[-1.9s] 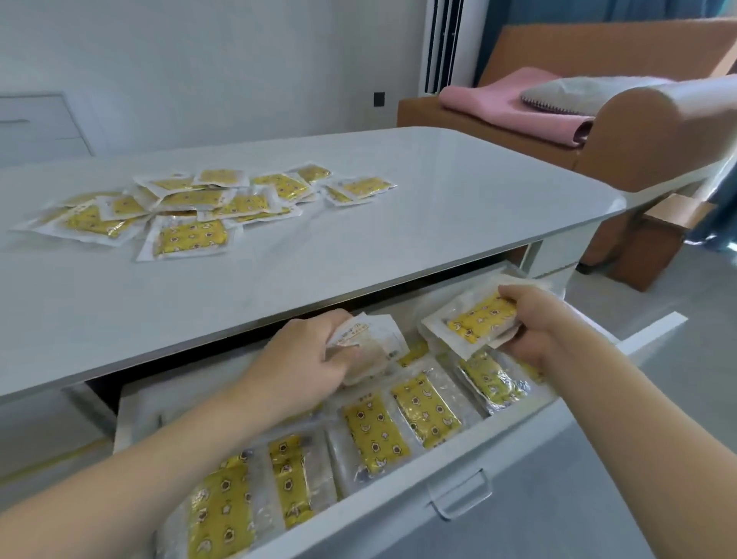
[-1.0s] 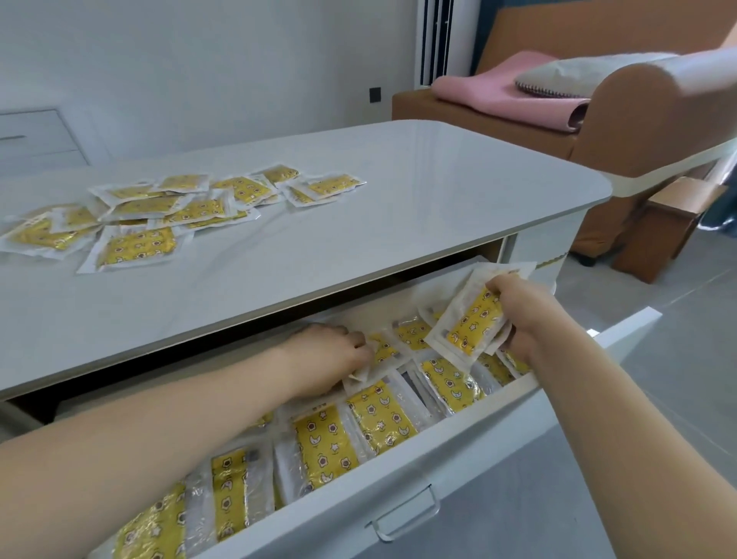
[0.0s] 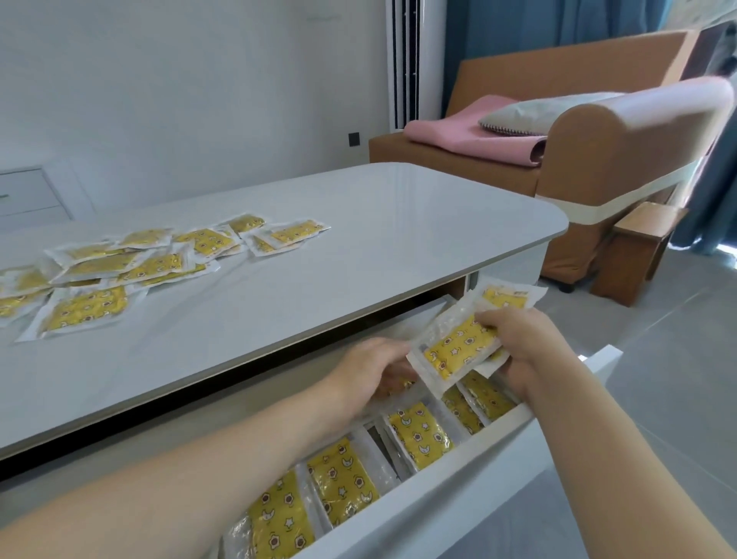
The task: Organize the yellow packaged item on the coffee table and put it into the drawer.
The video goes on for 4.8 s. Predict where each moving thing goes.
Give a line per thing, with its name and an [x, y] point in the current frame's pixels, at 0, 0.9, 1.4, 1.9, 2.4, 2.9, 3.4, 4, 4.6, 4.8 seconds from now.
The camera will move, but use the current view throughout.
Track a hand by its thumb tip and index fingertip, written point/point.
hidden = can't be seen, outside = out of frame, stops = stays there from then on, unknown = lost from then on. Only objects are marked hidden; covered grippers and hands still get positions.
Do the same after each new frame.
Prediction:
yellow patterned packet: [457, 345] [434, 361] stops
yellow patterned packet: [504, 302] [498, 315] [484, 368] [484, 389] stops
yellow patterned packet: [296, 232] [296, 232] [296, 232] [296, 232] [296, 232] [296, 232] [285, 239] [284, 239] [292, 245] [292, 247]
yellow packets in clear wrappers: [206, 241] [206, 241] [206, 241] [206, 241] [206, 241] [206, 241] [208, 241] [220, 252] [234, 265] [241, 284]
left hand: [412, 349]/[420, 362] [393, 354]/[406, 364] [446, 367]/[447, 374] [451, 377]/[455, 388] [274, 257]/[292, 265] [187, 258]/[193, 238] [213, 259]/[210, 244] [227, 253]/[221, 239] [235, 264]/[230, 245] [229, 260]/[231, 250]
right hand: [476, 320]/[480, 317] [520, 308]/[514, 307] [498, 339]/[491, 333] [505, 329]/[500, 313] [375, 240]/[373, 217] [256, 263]/[286, 227] [256, 246]/[278, 237] [257, 240]/[267, 232] [271, 240]/[278, 232] [270, 242]/[280, 229]

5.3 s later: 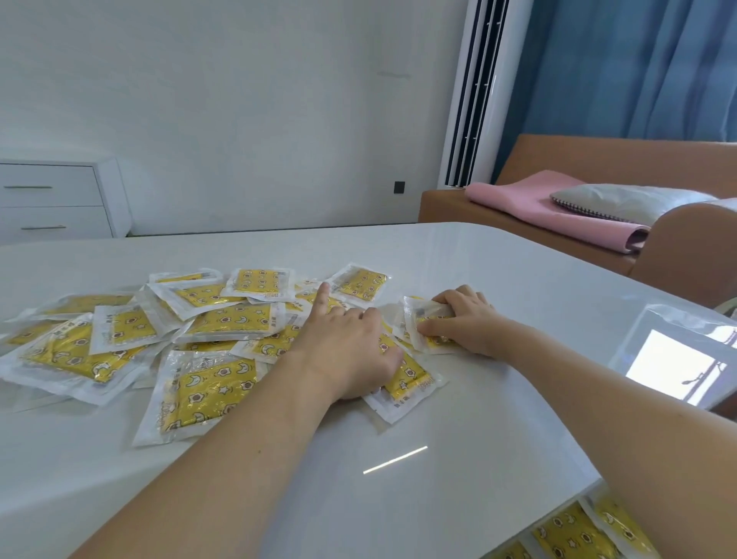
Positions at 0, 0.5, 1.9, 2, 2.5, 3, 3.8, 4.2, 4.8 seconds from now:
yellow patterned packet: [435, 323] [518, 326] outside outside outside outside outside outside outside
yellow patterned packet: [421, 328] [554, 286] outside outside outside outside [705, 552] outside outside
yellow packets in clear wrappers: [401, 375] [415, 367] outside outside outside stops
left hand: [400, 341]/[376, 317] [430, 347]/[436, 281] outside outside [623, 557]/outside outside outside outside outside
right hand: [419, 322]/[427, 302] [510, 291]/[529, 285] outside outside outside outside [688, 539]/[656, 518] outside/[664, 538] outside

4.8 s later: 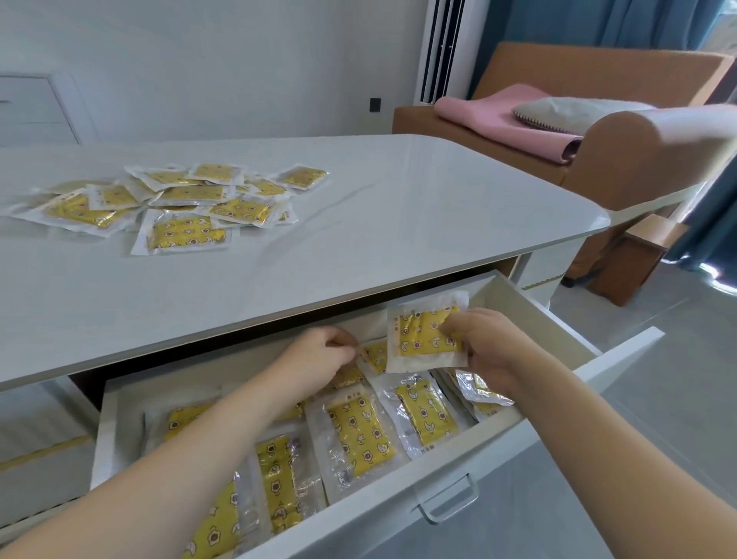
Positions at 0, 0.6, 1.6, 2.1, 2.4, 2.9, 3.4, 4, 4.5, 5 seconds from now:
yellow patterned packet: [427, 332] [324, 397] [273, 403] stops
yellow patterned packet: [241, 210] [241, 210] [241, 210] [241, 210] [249, 205] [256, 208] [248, 217] [261, 218] [291, 229] [363, 397]
yellow packet with printed back: [191, 194] [191, 194] [191, 194] [191, 194] [198, 193] [185, 197] [182, 224] [182, 207] [177, 214] hidden
left hand: [353, 349]/[360, 345] [298, 363]/[305, 371] [241, 249]/[244, 235] [204, 197]/[204, 162] [212, 197]/[214, 192] [205, 191]/[210, 189] [198, 238]/[200, 225] [185, 196]/[187, 201] [183, 206]/[186, 200] [227, 408]/[224, 431]
right hand: [439, 331]/[438, 326] [397, 360]/[397, 360] [328, 230]/[321, 223] [246, 205]/[292, 208] [260, 211]/[292, 206] [297, 209]/[296, 217] [275, 202]/[281, 206] [291, 206]/[297, 217] [335, 213]/[325, 213] [376, 350]/[381, 357]

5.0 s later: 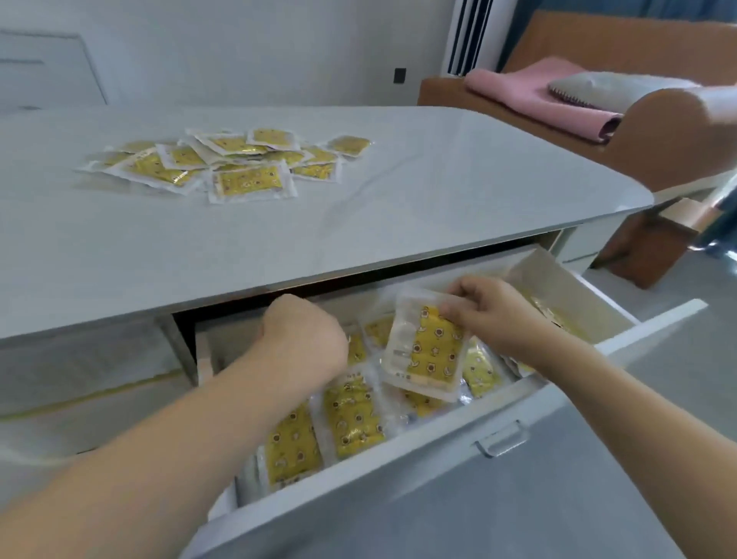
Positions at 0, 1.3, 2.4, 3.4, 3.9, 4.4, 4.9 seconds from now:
yellow patterned packet: [433, 345] [415, 312] [431, 306] [408, 327] [408, 327] hidden hidden
yellow packet with printed back: hidden [297, 352] [327, 346] [341, 342] [333, 339] hidden hidden
left hand: [309, 349]/[306, 369] [289, 354]/[304, 329] [298, 323]/[310, 307] [329, 330]/[339, 323] [315, 190]/[328, 187] [299, 154]/[282, 123] [304, 156]/[289, 144]
right hand: [440, 306]/[444, 312] [436, 288]/[437, 297] [455, 289]/[445, 286] [433, 297]/[429, 295] [403, 205]/[397, 219] [350, 165]/[354, 140] [345, 154]/[343, 141]

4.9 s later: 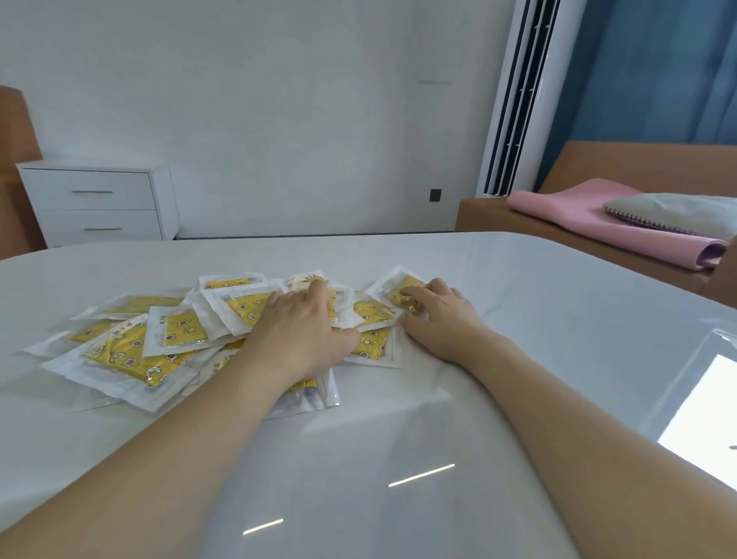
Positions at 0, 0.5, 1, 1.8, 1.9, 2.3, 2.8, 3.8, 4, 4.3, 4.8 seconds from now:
yellow packets with printed backs: [311, 289] [314, 285] [332, 240] [314, 269] [310, 272] [316, 270] [334, 277] [348, 286] [353, 283] [360, 263] outside
small bunch of yellow packets: [404, 292] [399, 300] [404, 302] [404, 300] [405, 297] [413, 298] [399, 304] [424, 321] [434, 315] [490, 318] outside
left hand: [349, 324]/[329, 304] [339, 327]/[339, 305] [329, 253]/[329, 243] [290, 284]/[297, 252] [289, 288]/[295, 257] [293, 286]/[301, 252] [306, 288]/[313, 259] [317, 288]/[326, 275] [318, 291]/[330, 277] [328, 272]/[343, 253] [649, 454]/[670, 413]
right hand: [404, 313]/[399, 291] [395, 322]/[379, 301] [382, 331]/[374, 316] [375, 327]/[370, 305] [378, 326]/[376, 312] [385, 303]/[412, 278] [392, 305]/[411, 303] [409, 342]/[442, 326] [418, 337]/[449, 316] [487, 313]/[500, 312] outside

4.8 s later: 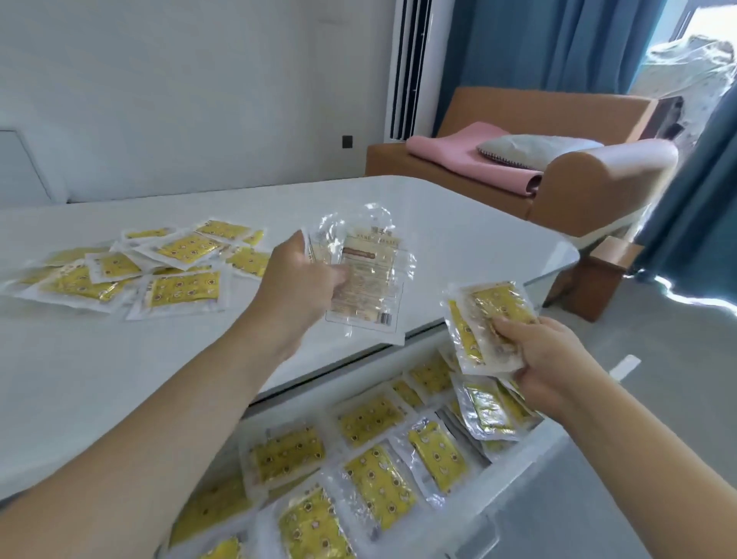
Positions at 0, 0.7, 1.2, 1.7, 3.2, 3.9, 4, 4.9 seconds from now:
yellow packets with printed backs: [365, 274] [398, 401] [431, 372] [433, 382] [454, 381] [412, 380] [405, 384] [405, 384]
small bunch of yellow packets: [492, 323] [532, 346] [534, 346] [519, 346] [511, 340] [513, 346] [505, 342] [447, 385]
left hand: [348, 265]/[345, 245] [383, 413]/[391, 394] [412, 380]/[430, 363] [436, 365]/[439, 378] [466, 336]/[465, 334] [460, 387]/[453, 376] [438, 423]/[427, 397] [339, 334]/[351, 339]
right hand: [489, 321]/[488, 318] [534, 345]/[537, 334] [542, 348]/[543, 329] [526, 350]/[525, 328] [557, 326]/[550, 321] [530, 333]/[522, 319] [515, 341]/[507, 328] [414, 295]/[400, 273]

